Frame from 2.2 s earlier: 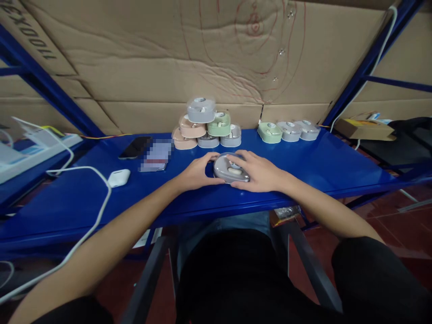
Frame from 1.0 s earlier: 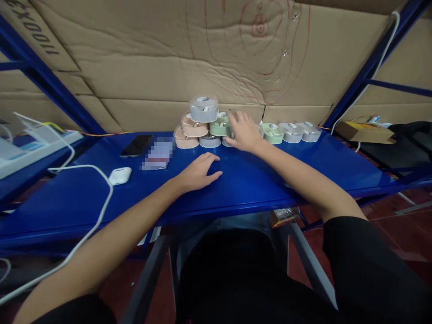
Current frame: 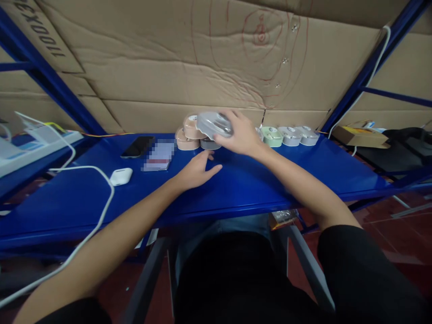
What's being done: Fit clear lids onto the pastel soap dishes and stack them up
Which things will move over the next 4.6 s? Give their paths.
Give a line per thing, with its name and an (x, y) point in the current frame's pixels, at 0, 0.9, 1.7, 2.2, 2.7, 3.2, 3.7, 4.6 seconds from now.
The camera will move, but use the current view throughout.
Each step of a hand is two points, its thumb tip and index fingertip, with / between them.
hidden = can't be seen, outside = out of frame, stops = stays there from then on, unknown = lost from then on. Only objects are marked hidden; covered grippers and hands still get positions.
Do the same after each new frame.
grey soap dish: (215, 127) (232, 173) (213, 156) (220, 154) (233, 174) (232, 172) (283, 170) (306, 128)
clear lid with sticker: (216, 121) (257, 145) (253, 158) (253, 158) (252, 151) (234, 166) (285, 165) (307, 121)
left hand: (221, 166)/(216, 155) (226, 187)/(229, 161) (215, 165)/(209, 160) (218, 168)/(215, 161) (229, 188)/(226, 158) (228, 188)/(222, 152) (227, 183)/(222, 156) (227, 182)/(223, 159)
right hand: (215, 137)/(215, 115) (247, 158)/(242, 140) (256, 173)/(248, 149) (255, 173)/(248, 150) (250, 164)/(247, 143) (232, 185)/(222, 158) (284, 186)/(278, 158) (268, 116)/(279, 100)

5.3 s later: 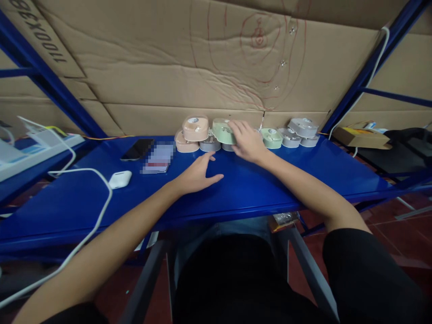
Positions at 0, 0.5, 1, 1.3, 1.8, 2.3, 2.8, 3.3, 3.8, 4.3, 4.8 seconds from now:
green soap dish: (224, 133) (226, 168) (228, 173) (233, 174) (214, 154) (209, 158) (233, 173) stops
clear lid with sticker: (224, 124) (226, 159) (241, 148) (251, 153) (252, 157) (252, 158) (251, 155) (233, 164) stops
left hand: (222, 175)/(217, 152) (221, 179)/(216, 150) (224, 187)/(226, 156) (226, 186)/(233, 176) (211, 165)/(210, 158) (209, 168)/(205, 162) (227, 187)/(228, 176) (227, 187)/(220, 149) stops
right hand: (234, 145)/(224, 124) (235, 182)/(225, 155) (240, 164)/(237, 147) (247, 159)/(249, 152) (252, 169)/(248, 152) (253, 173)/(247, 153) (251, 168)/(249, 153) (233, 181)/(226, 153) (230, 183)/(220, 156) (229, 184)/(222, 159) (235, 190)/(223, 155)

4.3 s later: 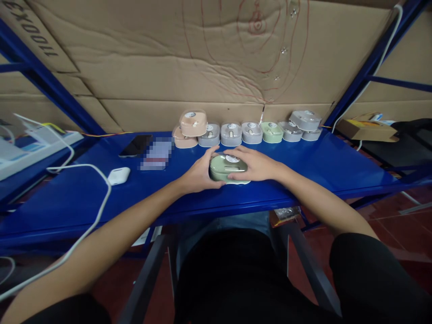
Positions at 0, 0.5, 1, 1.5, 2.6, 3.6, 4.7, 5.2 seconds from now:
green soap dish: (228, 169) (228, 168) (280, 112) (279, 118) (287, 122) stops
clear lid with sticker: (229, 161) (229, 160) (281, 105) (280, 113) (287, 114) stops
peach soap dish: (193, 126) (193, 126) (193, 126) (193, 126) (225, 161) (230, 168) (221, 154) (230, 170)
clear lid with sticker: (192, 116) (192, 116) (192, 116) (192, 116) (225, 152) (252, 148) (253, 152) (250, 149)
left hand: (225, 184)/(222, 146) (223, 181)/(219, 145) (218, 166)/(211, 141) (218, 168)/(215, 146) (219, 171)/(211, 142) (227, 179)/(232, 172) (220, 172)/(218, 155) (227, 187)/(228, 167)
right hand: (228, 179)/(221, 154) (234, 185)/(222, 150) (274, 118)/(290, 103) (269, 120)/(283, 106) (234, 168)/(228, 146) (250, 155)/(253, 148) (253, 167)/(248, 148) (249, 162)/(247, 142)

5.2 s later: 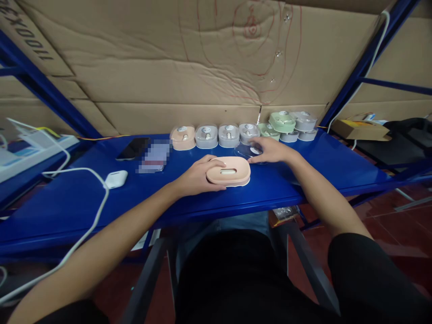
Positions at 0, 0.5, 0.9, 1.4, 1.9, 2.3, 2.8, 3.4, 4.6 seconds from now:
peach soap dish: (228, 171) (229, 171) (227, 171) (226, 171) (225, 168) (225, 169) (224, 167) (254, 117) (262, 124)
clear lid with sticker: (248, 150) (231, 162) (229, 164) (228, 164) (226, 162) (227, 163) (225, 160) (255, 109) (262, 116)
grey soap dish: (229, 138) (229, 138) (229, 138) (229, 138) (229, 138) (229, 138) (229, 138) (229, 138) (233, 151)
clear lid with sticker: (229, 129) (229, 129) (229, 129) (229, 129) (229, 129) (229, 129) (229, 129) (229, 129) (232, 143)
left hand: (226, 188)/(226, 168) (227, 189)/(221, 152) (228, 188)/(220, 148) (226, 185)/(219, 151) (224, 183)/(216, 149) (224, 185)/(217, 149) (223, 180)/(216, 152) (212, 159)/(204, 143) (214, 165)/(210, 150)
right hand: (247, 163)/(245, 143) (231, 178)/(221, 151) (228, 185)/(217, 159) (233, 189)/(218, 154) (231, 185)/(217, 154) (227, 186)/(216, 156) (230, 185)/(217, 153) (248, 121)/(259, 107) (221, 147)/(231, 138)

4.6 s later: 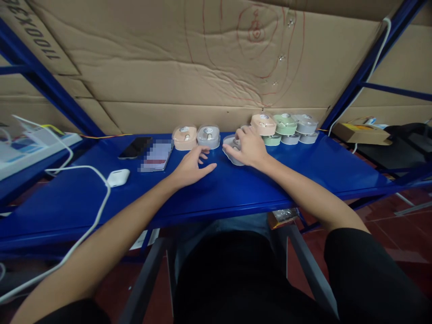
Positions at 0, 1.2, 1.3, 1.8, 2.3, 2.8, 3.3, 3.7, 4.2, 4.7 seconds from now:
grey soap dish: (234, 152) (223, 159) (215, 151) (210, 156) (229, 168) (230, 175) (229, 173) (229, 172) (227, 172) (226, 170)
clear lid with sticker: (234, 144) (250, 149) (250, 153) (250, 155) (250, 153) (245, 143) (235, 152) (234, 153) (227, 164) (227, 163)
left hand: (215, 165)/(212, 151) (217, 168)/(220, 163) (213, 162)/(213, 157) (210, 166)/(207, 157) (222, 181)/(223, 164) (223, 188)/(226, 161) (223, 188)/(221, 148) (224, 188)/(222, 148) (225, 187)/(222, 152) (226, 186)/(219, 148)
right hand: (222, 148)/(233, 139) (244, 158)/(249, 148) (246, 162)/(249, 148) (247, 167)/(247, 148) (248, 166)/(248, 147) (241, 157)/(241, 136) (232, 170)/(225, 142) (233, 170)/(225, 142) (230, 184)/(214, 158) (228, 184)/(215, 156)

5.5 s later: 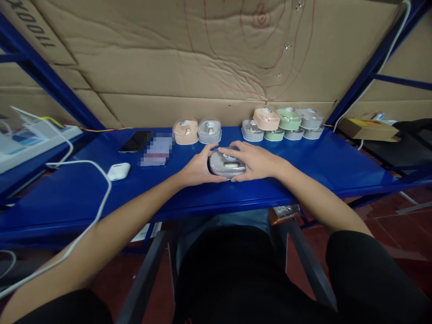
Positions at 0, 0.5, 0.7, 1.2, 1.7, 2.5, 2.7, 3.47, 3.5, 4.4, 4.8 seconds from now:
grey soap dish: (227, 166) (228, 165) (228, 164) (229, 163) (230, 162) (234, 153) (239, 160) (235, 155) (235, 154) (231, 144) (235, 155)
clear lid with sticker: (227, 159) (228, 157) (229, 157) (230, 155) (230, 153) (235, 146) (239, 151) (235, 146) (235, 145) (232, 136) (235, 146)
left hand: (227, 181)/(221, 144) (227, 180)/(220, 144) (227, 179)/(221, 144) (225, 179)/(221, 145) (224, 178)/(220, 144) (217, 162)/(216, 149) (223, 167)/(225, 162) (219, 162)/(218, 154) (219, 162)/(218, 154) (219, 164)/(218, 153) (218, 162)/(215, 157)
right hand: (231, 182)/(217, 151) (232, 179)/(217, 149) (232, 178)/(217, 146) (234, 176)/(218, 147) (234, 175)/(218, 147) (227, 160)/(239, 138) (230, 162)/(246, 148) (237, 167)/(242, 167) (237, 166)/(241, 166) (225, 158)/(227, 143) (226, 160)/(235, 142)

